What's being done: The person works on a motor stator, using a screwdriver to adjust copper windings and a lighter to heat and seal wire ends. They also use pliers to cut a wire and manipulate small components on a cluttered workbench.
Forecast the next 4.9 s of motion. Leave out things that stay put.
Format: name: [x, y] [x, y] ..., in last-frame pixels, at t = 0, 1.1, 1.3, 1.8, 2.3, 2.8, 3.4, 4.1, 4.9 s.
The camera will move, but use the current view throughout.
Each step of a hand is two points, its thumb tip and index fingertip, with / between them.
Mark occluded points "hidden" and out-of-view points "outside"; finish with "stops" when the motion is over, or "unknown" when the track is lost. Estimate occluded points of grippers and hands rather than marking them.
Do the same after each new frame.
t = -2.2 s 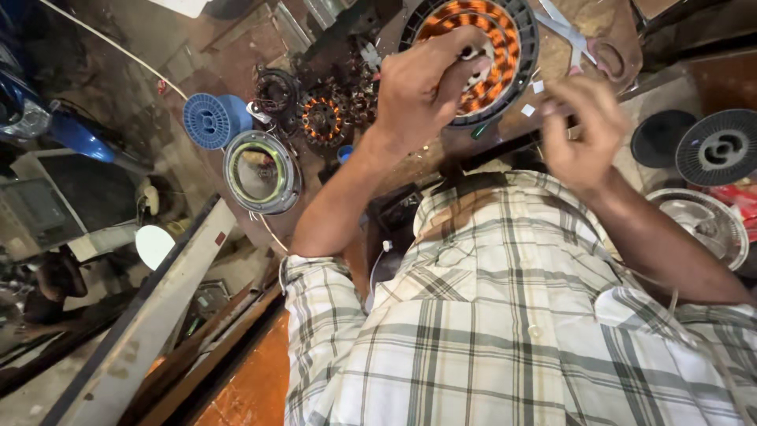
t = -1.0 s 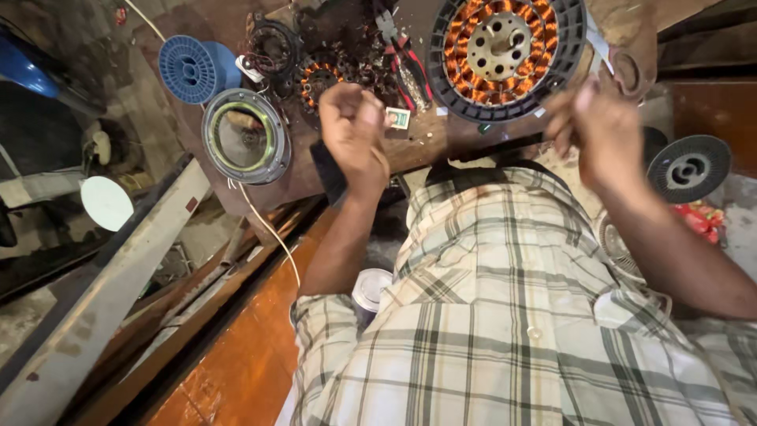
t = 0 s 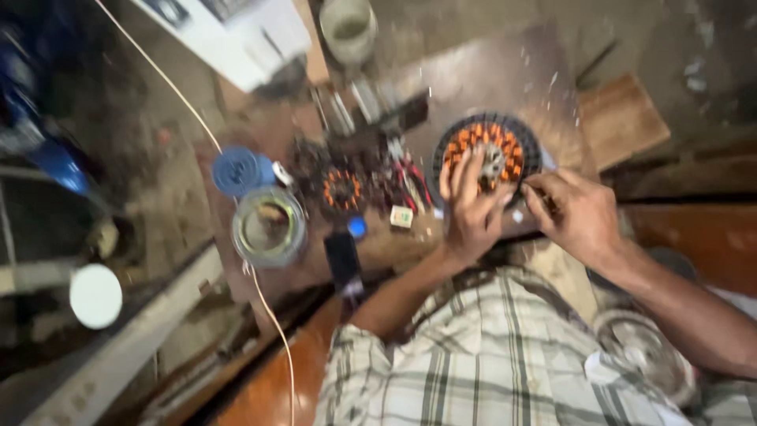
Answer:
wooden drawer: [519, 244] [519, 244] [519, 244] [519, 244] [510, 251] [526, 261] [528, 255] [525, 235] [530, 243]
left hand: [502, 195]/[510, 186] [498, 184]/[504, 180] [498, 191]/[504, 184] [437, 201]/[445, 191] [418, 253]/[421, 246] [439, 369]/[437, 376] [451, 347]/[447, 347] [431, 294]/[426, 296] [434, 251]/[435, 259]
right hand: [526, 204]/[526, 193] [545, 187]/[560, 185] [543, 194]/[548, 176] [620, 190]/[616, 196] [505, 270]/[524, 250] [531, 300]/[514, 294] [500, 284]/[500, 272] [528, 261]/[519, 251] [544, 290]/[534, 282]

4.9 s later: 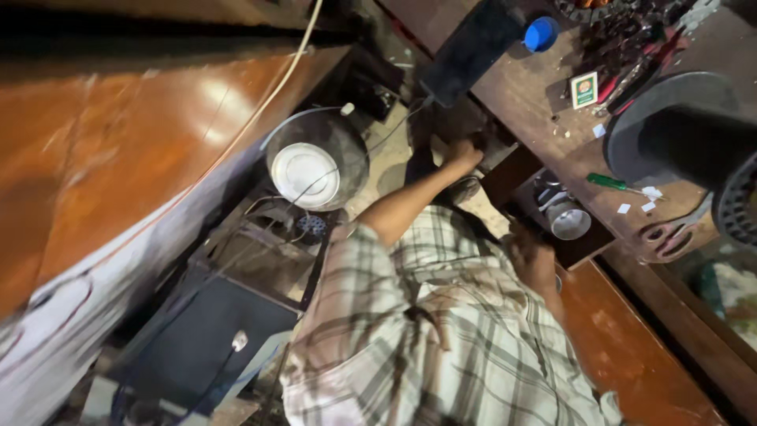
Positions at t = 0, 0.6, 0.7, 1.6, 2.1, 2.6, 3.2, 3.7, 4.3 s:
thin red wire: hidden [472, 215] [486, 227] [478, 172] [492, 184] [506, 194] [488, 200] [395, 138] [392, 139]
left hand: [498, 134]/[486, 138] [464, 229]/[467, 235] [445, 204]/[453, 210] [500, 188]/[504, 188] [504, 205]/[514, 196] [519, 197]/[528, 197] [500, 137]/[507, 152] [398, 120]/[397, 119] [399, 131]/[403, 129]
right hand: [512, 245]/[513, 233] [481, 188]/[481, 179] [492, 189]/[491, 181] [511, 191]/[510, 183] [504, 206]/[500, 193] [502, 202]/[497, 200] [495, 216]/[490, 210] [618, 232]/[631, 211] [588, 285]/[602, 253]

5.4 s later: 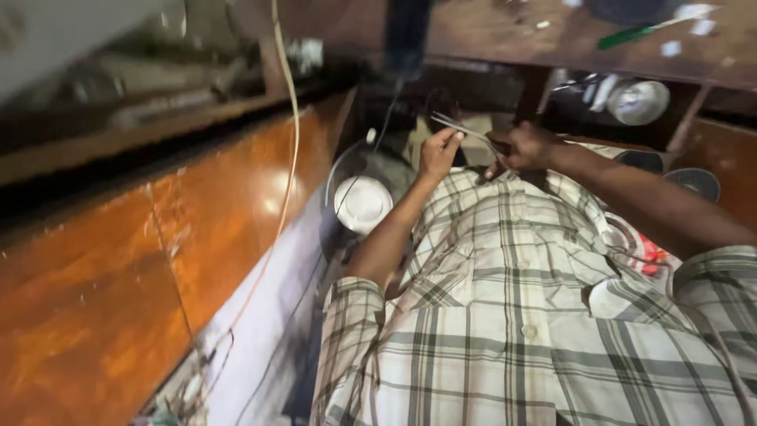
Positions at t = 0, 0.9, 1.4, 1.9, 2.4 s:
large scissors with reddish-brown handles: [485, 140] [643, 172] [660, 213] outside outside
thin red wire: [442, 109] [585, 80] [583, 111] [614, 116] [656, 153]
left hand: [467, 125]/[466, 121] outside [593, 12]/[600, 11] [637, 93]/[632, 89] [679, 102]/[674, 103]
right hand: [489, 166]/[476, 140] [616, 217]/[594, 146] [617, 234]/[621, 172] [662, 97]/[663, 77] [716, 112]/[703, 106]

